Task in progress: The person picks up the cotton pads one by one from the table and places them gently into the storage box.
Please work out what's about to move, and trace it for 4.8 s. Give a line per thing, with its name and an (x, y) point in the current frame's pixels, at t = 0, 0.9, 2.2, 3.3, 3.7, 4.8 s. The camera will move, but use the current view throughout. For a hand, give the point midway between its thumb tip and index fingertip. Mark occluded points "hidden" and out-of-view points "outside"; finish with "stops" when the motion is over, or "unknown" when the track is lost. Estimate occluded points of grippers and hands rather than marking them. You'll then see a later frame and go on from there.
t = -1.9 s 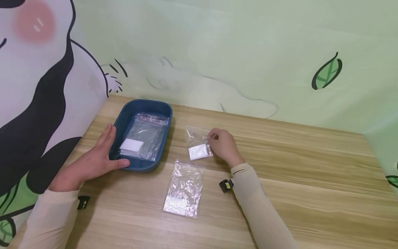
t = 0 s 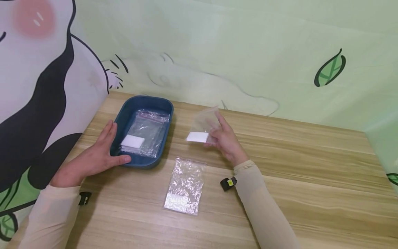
clear plastic bag with white cotton pad: (204, 127) (209, 123) (205, 126) (170, 117) (147, 120) (141, 131)
right hand: (211, 121) (216, 117) (215, 116) (182, 111) (161, 115) (152, 121)

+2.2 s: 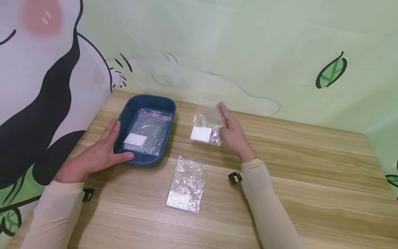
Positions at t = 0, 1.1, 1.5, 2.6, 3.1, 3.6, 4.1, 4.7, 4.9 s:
clear plastic bag with white cotton pad: (207, 125) (173, 116) (150, 119) (143, 130) (145, 129) stops
right hand: (217, 116) (184, 110) (163, 114) (154, 120) (158, 118) (163, 120) (192, 146) (204, 165) (205, 163)

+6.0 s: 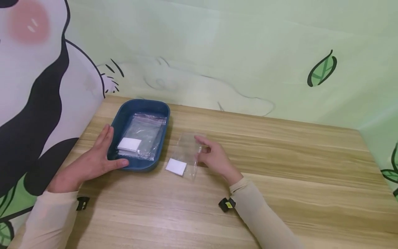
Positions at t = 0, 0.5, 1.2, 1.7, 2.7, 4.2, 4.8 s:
clear plastic bag with white cotton pad: (185, 156) (192, 149) (202, 147) (206, 139) (173, 127) (135, 131) (134, 134)
right hand: (193, 146) (197, 143) (205, 138) (212, 132) (186, 120) (147, 122) (149, 122)

